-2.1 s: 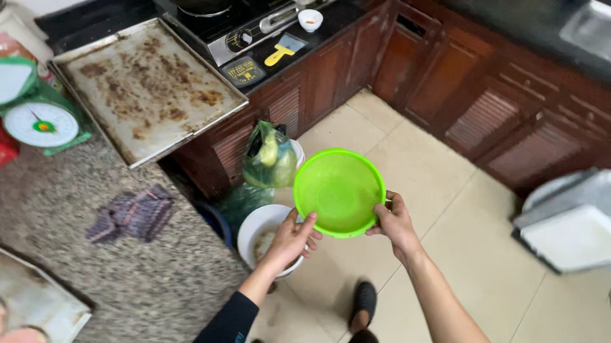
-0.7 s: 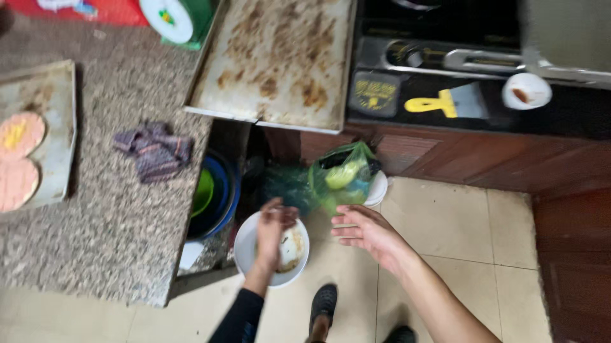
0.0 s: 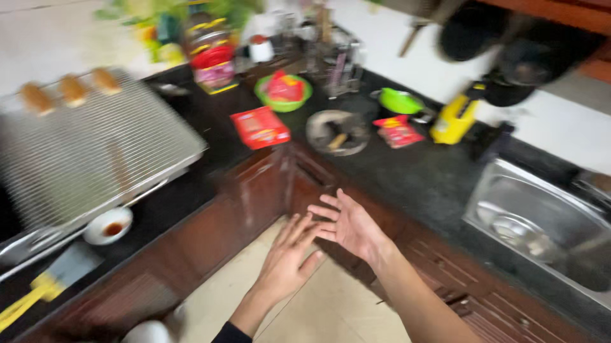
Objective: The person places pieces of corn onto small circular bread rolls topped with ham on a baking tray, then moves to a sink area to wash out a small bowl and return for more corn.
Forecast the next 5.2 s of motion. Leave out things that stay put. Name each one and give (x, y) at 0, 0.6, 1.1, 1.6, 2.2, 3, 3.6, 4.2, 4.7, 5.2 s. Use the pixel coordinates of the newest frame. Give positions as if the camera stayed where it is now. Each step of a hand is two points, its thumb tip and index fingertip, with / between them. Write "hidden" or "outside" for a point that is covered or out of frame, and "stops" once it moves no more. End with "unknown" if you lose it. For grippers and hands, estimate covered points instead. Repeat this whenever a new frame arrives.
green colander of corn kernels: (400, 101) (400, 101) (394, 114) (436, 110) (466, 231) stops
small two-handled steel pot: (412, 114) (412, 114) (412, 114) (412, 114) (412, 114) (426, 124) (495, 205) (527, 222) (512, 223) (507, 222)
left hand: (319, 257)/(321, 227) (378, 140)/(366, 129) (388, 119)/(379, 133) (405, 122)/(407, 121) (429, 148)/(423, 150) (401, 129)/(398, 135) (461, 195)/(455, 192) (493, 228)/(507, 223) (486, 225)/(496, 228) (494, 241)/(502, 253)
right hand: (342, 189)/(316, 197) (483, 166)/(460, 163) (466, 166)/(455, 168) (484, 180)/(475, 183) (507, 195)/(504, 195) (483, 195)/(478, 198) (496, 245)/(487, 250) (533, 264)/(516, 271) (522, 267)/(510, 274) (520, 265)/(513, 271)

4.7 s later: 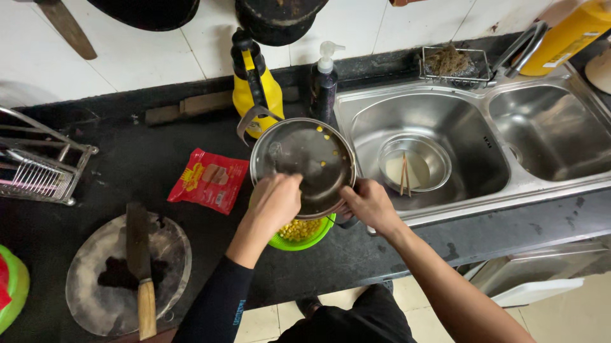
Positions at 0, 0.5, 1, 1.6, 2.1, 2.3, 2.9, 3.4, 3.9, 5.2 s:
small two-handled steel pot: (303, 167) (300, 172) (308, 162) (296, 168) (286, 170) (285, 170) (282, 166) (275, 161) (255, 165) (69, 168)
left hand: (289, 187)/(294, 176) (311, 194)/(323, 192) (297, 192)/(304, 190) (313, 198)/(321, 189) (290, 191)/(303, 181) (291, 203)/(304, 194) (290, 196)/(308, 187) (287, 194)/(303, 183) (216, 188)/(193, 172) (76, 194)/(86, 199)
right hand: (343, 186)/(342, 197) (343, 189)/(342, 194) (348, 181)/(347, 175) (343, 187)/(342, 179) (335, 184)/(334, 162) (334, 184)/(335, 161) (329, 179)/(335, 154) (324, 175)/(330, 150) (309, 173)/(314, 181) (202, 200)/(206, 202)

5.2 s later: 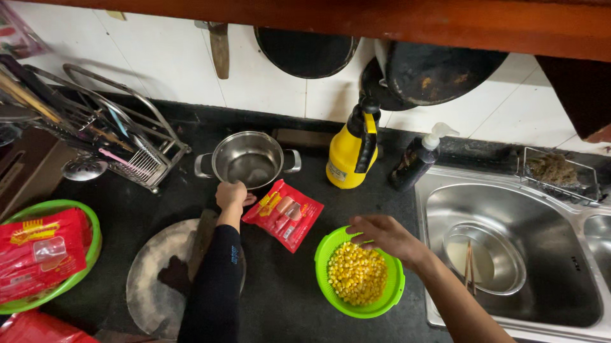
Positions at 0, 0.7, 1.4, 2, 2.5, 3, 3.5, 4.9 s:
green colander of corn kernels: (359, 272) (359, 272) (248, 261) outside hidden hidden hidden hidden
small two-handled steel pot: (247, 160) (226, 143) (226, 143) hidden hidden hidden hidden hidden
left hand: (238, 181)/(241, 186) (241, 186)/(239, 186) outside outside unknown
right hand: (358, 220)/(351, 222) (374, 211)/(378, 204) (297, 275)/(284, 259) outside unknown

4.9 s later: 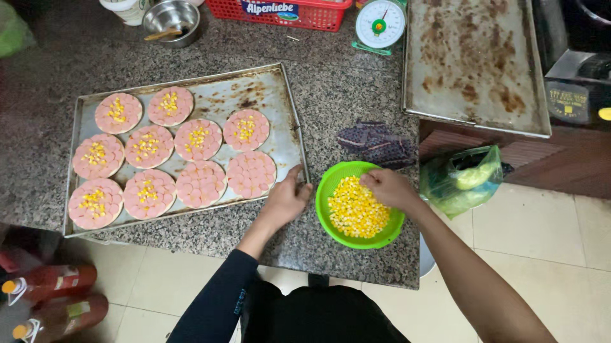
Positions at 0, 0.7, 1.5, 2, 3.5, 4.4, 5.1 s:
pinch of corn kernels: hidden (173, 183) (138, 186) (147, 190) stops
left hand: (312, 184)/(302, 161) (166, 188)/(159, 169) (128, 202)/(133, 198) (113, 184)/(118, 178) (123, 176)/(130, 168) (322, 202)/(314, 166) (313, 189)/(316, 183)
right hand: (364, 182)/(366, 183) (185, 174)/(177, 174) (153, 186)/(154, 184) (150, 179)/(156, 177) (195, 163)/(193, 165) (352, 188)/(363, 186) (364, 179)/(367, 192)

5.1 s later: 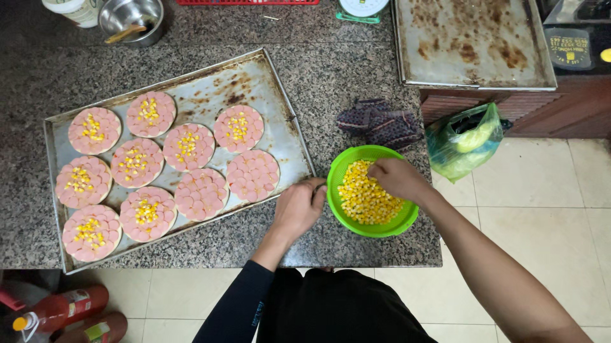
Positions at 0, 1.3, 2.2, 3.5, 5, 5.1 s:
left hand: (324, 188)/(325, 180) (192, 199)/(194, 192) (180, 201)/(184, 190) (174, 185)/(178, 177) (329, 190)/(317, 165) (332, 190)/(316, 164)
right hand: (370, 165)/(374, 177) (214, 193)/(211, 193) (215, 189)/(209, 187) (218, 186)/(218, 186) (361, 161)/(368, 164) (363, 156)/(367, 160)

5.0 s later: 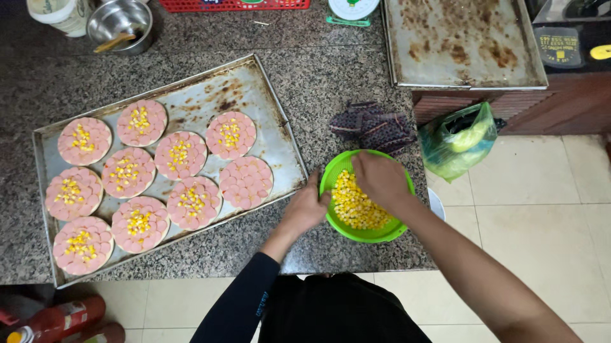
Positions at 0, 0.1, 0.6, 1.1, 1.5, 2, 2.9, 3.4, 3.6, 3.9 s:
pinch of corn kernels: hidden hidden hidden (310, 176) (234, 181) (233, 179) (224, 176) stops
left hand: (325, 194)/(313, 168) (327, 193)/(311, 168) (323, 189)/(318, 175) (294, 185)/(293, 172) (253, 186)/(249, 174) (236, 178)/(238, 170) (226, 178)/(232, 165) (221, 178)/(224, 166) (231, 182)/(234, 174) (222, 172)/(227, 162)
right hand: (356, 164)/(363, 166) (358, 158)/(362, 162) (366, 171)/(365, 177) (306, 159)/(306, 173) (250, 169)/(236, 174) (255, 176)/(254, 176) (253, 174)/(247, 170) (262, 159)/(267, 157) (256, 167)/(258, 164) (280, 151)/(279, 150)

